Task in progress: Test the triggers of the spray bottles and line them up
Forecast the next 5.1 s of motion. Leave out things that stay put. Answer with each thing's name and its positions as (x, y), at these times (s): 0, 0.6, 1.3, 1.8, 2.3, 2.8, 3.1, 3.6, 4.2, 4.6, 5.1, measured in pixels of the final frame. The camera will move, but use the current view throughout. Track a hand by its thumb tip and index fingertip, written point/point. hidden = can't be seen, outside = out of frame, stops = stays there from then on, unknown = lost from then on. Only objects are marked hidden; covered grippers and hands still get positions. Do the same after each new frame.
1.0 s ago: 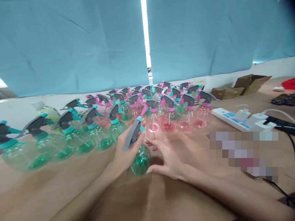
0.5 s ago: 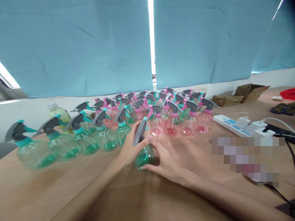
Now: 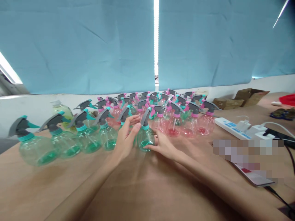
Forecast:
green spray bottle with grey head: (146, 135) (143, 130) (144, 129) (144, 129) (145, 130) (146, 126) stops
pink spray bottle with grey head: (160, 123) (160, 123) (158, 123) (161, 122) (170, 124) (172, 129) (174, 150) (170, 162) (154, 174) (153, 167) (154, 165)
pink spray bottle with grey head: (174, 124) (174, 124) (174, 124) (174, 124) (188, 118) (190, 121) stops
left hand: (140, 123)/(140, 117) (144, 130)/(136, 123) (147, 130)/(137, 124) (147, 131)/(137, 125) (147, 131)/(137, 124) (146, 135)/(139, 133) (165, 151)/(157, 140) (166, 149)/(156, 133) (158, 153)/(161, 137) (157, 154)/(165, 137) (158, 154)/(160, 149)
right hand: (145, 147)/(148, 129) (144, 141)/(146, 124) (157, 123)/(163, 113) (157, 124)/(163, 116) (168, 125)/(173, 117) (171, 132)/(174, 122) (172, 156)/(174, 139) (163, 177)/(168, 148) (156, 195)/(161, 162) (170, 144)/(169, 140) (165, 151)/(166, 149)

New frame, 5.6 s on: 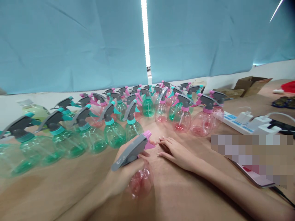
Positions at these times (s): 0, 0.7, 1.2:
left hand: (144, 160)/(150, 147) (145, 160)/(151, 141) (145, 160)/(150, 140)

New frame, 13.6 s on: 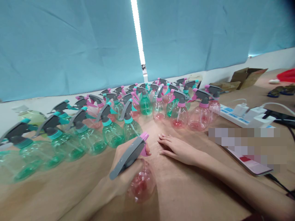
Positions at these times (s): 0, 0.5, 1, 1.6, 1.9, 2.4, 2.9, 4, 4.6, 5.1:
pink spray bottle with grey head: hidden hidden (157, 154) (151, 136) (149, 130) (148, 124) (150, 122) stops
pink spray bottle with grey head: (179, 115) (179, 115) (179, 115) (179, 115) (179, 115) (179, 115) (179, 115) (176, 165) (162, 165) (164, 162)
right hand: (160, 154)/(156, 143) (158, 154)/(156, 151) (154, 171)/(152, 140) (151, 146)/(154, 127) (149, 139)/(151, 122) (149, 133)/(149, 116) (185, 96)/(187, 91) (177, 147)/(169, 147) (172, 183)/(169, 148) (242, 159)/(258, 146)

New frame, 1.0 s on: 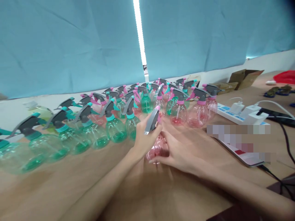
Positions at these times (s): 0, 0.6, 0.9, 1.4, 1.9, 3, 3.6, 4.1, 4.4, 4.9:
pink spray bottle with grey head: (157, 142) (151, 129) (149, 125) (149, 119) (150, 117) stops
pink spray bottle with grey head: (179, 112) (179, 112) (179, 112) (179, 112) (179, 112) (174, 154) (161, 155) (164, 153) (164, 152) (167, 154)
left hand: (158, 124)/(161, 123) (139, 152)/(142, 151) (140, 144)/(143, 145) (142, 143)/(144, 144) (147, 143)/(148, 144) (173, 143)/(167, 131) (167, 148)/(164, 143) (165, 144)/(164, 142) (165, 145)/(164, 142) (176, 143)/(168, 112)
right hand: (154, 159)/(152, 133) (151, 140)/(154, 123) (149, 133)/(152, 118) (149, 129)/(149, 113) (184, 93)/(185, 88) (174, 131)/(168, 136) (171, 169)/(168, 140) (236, 152)/(252, 140) (241, 148)/(260, 139) (224, 154)/(232, 135)

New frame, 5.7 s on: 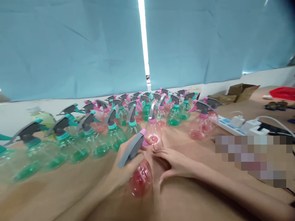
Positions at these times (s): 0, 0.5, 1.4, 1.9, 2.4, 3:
pink spray bottle with grey head: (140, 173) (140, 170) (142, 167) (144, 168) (144, 169) hidden
right hand: (157, 184)/(150, 156) (155, 162)/(148, 158) (156, 163)/(149, 158) stops

